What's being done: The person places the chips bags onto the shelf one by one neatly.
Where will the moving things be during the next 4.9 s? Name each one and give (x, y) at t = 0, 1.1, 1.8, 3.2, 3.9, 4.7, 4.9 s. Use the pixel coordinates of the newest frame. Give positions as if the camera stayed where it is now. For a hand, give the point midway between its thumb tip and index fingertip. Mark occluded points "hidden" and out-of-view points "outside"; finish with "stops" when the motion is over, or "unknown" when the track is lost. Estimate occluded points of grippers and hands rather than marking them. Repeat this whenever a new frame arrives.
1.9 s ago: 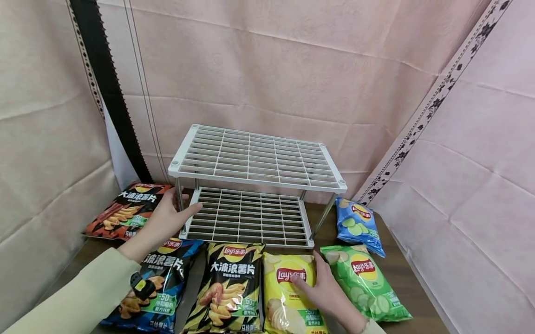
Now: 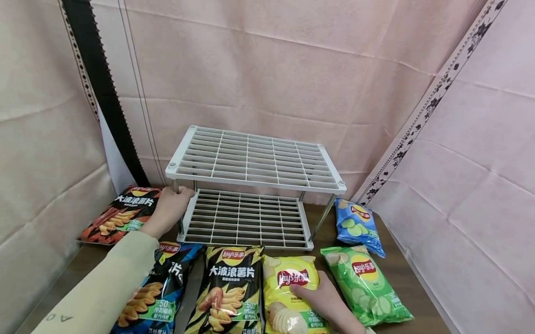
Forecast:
yellow Lay's chips bag: (293, 294) (297, 275) (285, 235) (281, 214) stops
right hand: (301, 280) (306, 251) (294, 217) (287, 202) (273, 210) (275, 215) (275, 216)

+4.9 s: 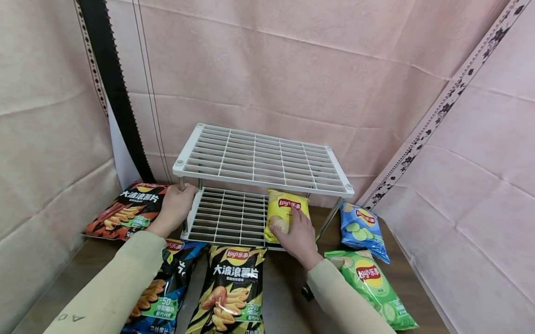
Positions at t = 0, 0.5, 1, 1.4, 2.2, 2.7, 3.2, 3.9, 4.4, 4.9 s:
black and yellow wavy chips bag: (231, 289) (231, 289) (231, 289) (230, 290) (231, 289) (238, 286) (246, 278) (258, 250) (265, 223) (262, 210)
right hand: (280, 217) (273, 228) (260, 258) (246, 274) (248, 273) (256, 268) (263, 258) (274, 236) (279, 211) (275, 197)

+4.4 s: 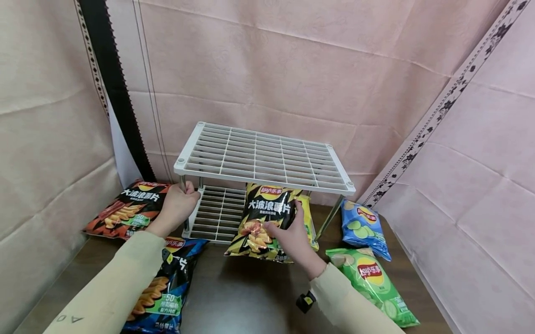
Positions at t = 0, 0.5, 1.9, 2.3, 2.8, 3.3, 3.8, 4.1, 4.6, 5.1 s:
black and yellow wavy chips bag: (266, 222) (263, 209) (257, 213) stops
right hand: (280, 209) (276, 195) (265, 199) (262, 201) (260, 202) (261, 202) (266, 210) (275, 225) (304, 243) (339, 249)

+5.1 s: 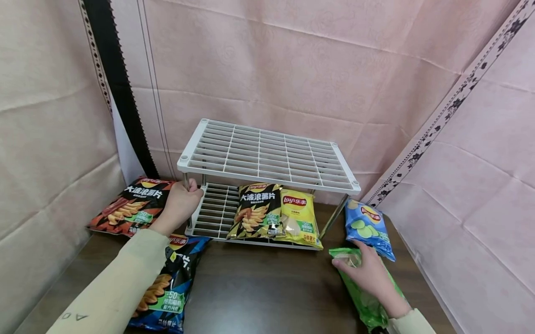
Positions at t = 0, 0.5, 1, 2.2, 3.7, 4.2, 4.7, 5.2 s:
green Lay's chips bag: (369, 291) (373, 289) (374, 289) (371, 290) (342, 290) (318, 277) (303, 253) (282, 216)
right hand: (343, 249) (370, 266) (370, 276) (373, 277) (346, 270) (323, 255) (311, 233) (289, 200)

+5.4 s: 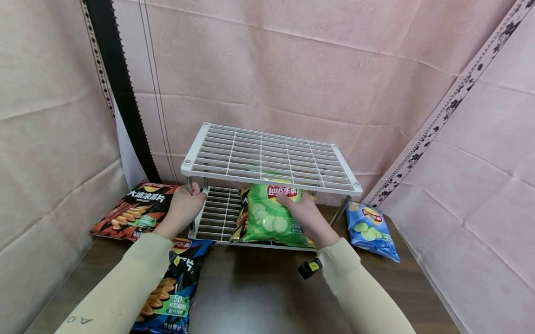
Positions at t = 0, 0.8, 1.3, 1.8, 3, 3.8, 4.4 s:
green Lay's chips bag: (277, 212) (234, 203) (222, 209) stops
right hand: (279, 194) (256, 184) (237, 188) (231, 195) (232, 195) (251, 205) (292, 222)

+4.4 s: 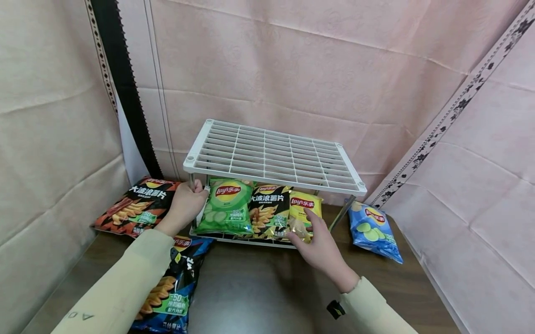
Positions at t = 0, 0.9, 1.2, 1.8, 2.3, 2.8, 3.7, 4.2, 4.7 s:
light blue Lay's chips bag: (374, 231) (374, 231) (374, 231) (374, 231) (371, 227) (369, 227) (363, 233) (362, 239) (363, 239)
right hand: (295, 221) (329, 241) (341, 243) (361, 230) (367, 220) (369, 222) (360, 235) (363, 235) (374, 238)

